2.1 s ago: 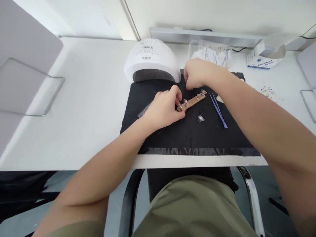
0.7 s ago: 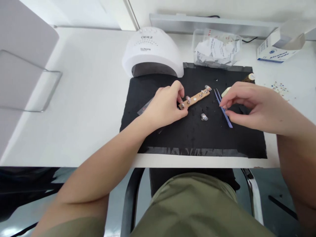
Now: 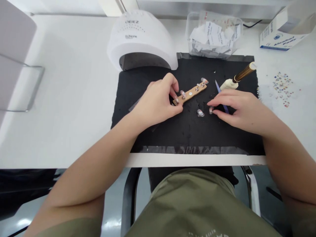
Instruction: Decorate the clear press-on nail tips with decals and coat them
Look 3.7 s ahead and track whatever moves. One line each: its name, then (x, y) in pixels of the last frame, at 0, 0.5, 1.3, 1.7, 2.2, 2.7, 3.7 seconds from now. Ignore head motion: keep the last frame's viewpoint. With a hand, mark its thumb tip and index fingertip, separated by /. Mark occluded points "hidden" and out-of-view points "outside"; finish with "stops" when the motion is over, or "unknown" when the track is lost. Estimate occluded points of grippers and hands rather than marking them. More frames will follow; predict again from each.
clear press-on nail tip on a small metal stand: (211, 111) (212, 109) (210, 110) (211, 110) (211, 112) (211, 89) (201, 87)
right hand: (214, 110)/(206, 110) (212, 112)/(203, 105) (211, 113)/(204, 112) (213, 113)/(206, 112) (211, 114)/(205, 110) (212, 92)/(203, 87) (202, 87)/(193, 85)

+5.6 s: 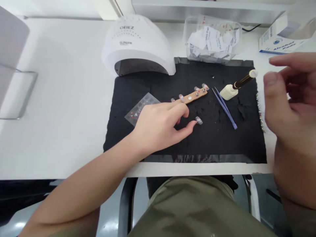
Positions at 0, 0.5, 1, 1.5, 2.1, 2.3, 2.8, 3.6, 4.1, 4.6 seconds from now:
clear press-on nail tip with decals on a small metal stand: (198, 120) (199, 120) (201, 122) (202, 121) (202, 120) (201, 121) (205, 123) (202, 118) (201, 113) (201, 113)
gold polish cap with brush: (245, 79) (253, 76) (254, 76) (251, 75) (255, 75) (252, 76) (255, 76) (264, 83) (259, 89) (255, 97)
left hand: (189, 120)/(182, 120) (194, 123)/(192, 121) (195, 123)/(198, 123) (194, 123)/(196, 123) (199, 124)/(198, 125) (200, 125)/(199, 125) (200, 125)/(205, 122) (202, 120)/(202, 119) (198, 114)/(201, 114) (198, 115)/(199, 115)
right hand: (266, 82)/(262, 70) (241, 79)/(243, 84) (241, 79)/(243, 78) (244, 76)/(250, 74) (248, 75)/(251, 77) (248, 76)/(250, 79) (249, 75)/(249, 79) (261, 84)/(258, 79) (248, 94)/(256, 84) (258, 97)/(251, 89)

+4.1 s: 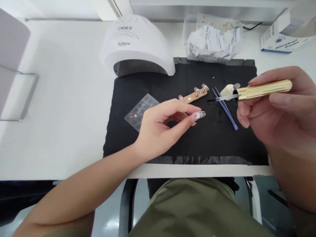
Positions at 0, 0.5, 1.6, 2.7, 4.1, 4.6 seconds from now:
gold polish cap with brush: (260, 91) (256, 100) (238, 112) (236, 110) stops
left hand: (197, 116)/(200, 116) (196, 117)/(198, 117) (193, 119)/(198, 121) (193, 119)/(198, 122) stops
right hand: (249, 96)/(257, 86) (258, 100)/(251, 92) (237, 117)/(233, 104) (235, 112)/(231, 102) (231, 111)/(229, 99) (233, 109)/(231, 98)

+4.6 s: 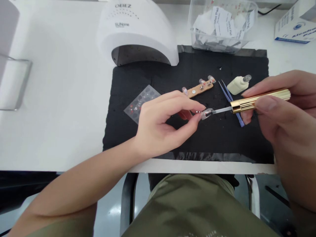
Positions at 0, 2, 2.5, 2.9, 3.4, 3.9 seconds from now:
gold polish cap with brush: (256, 101) (259, 100) (266, 95) (262, 99) (256, 104) (258, 104)
right hand: (251, 101)/(249, 88) (253, 98)/(252, 89) (262, 93)/(257, 88) unknown

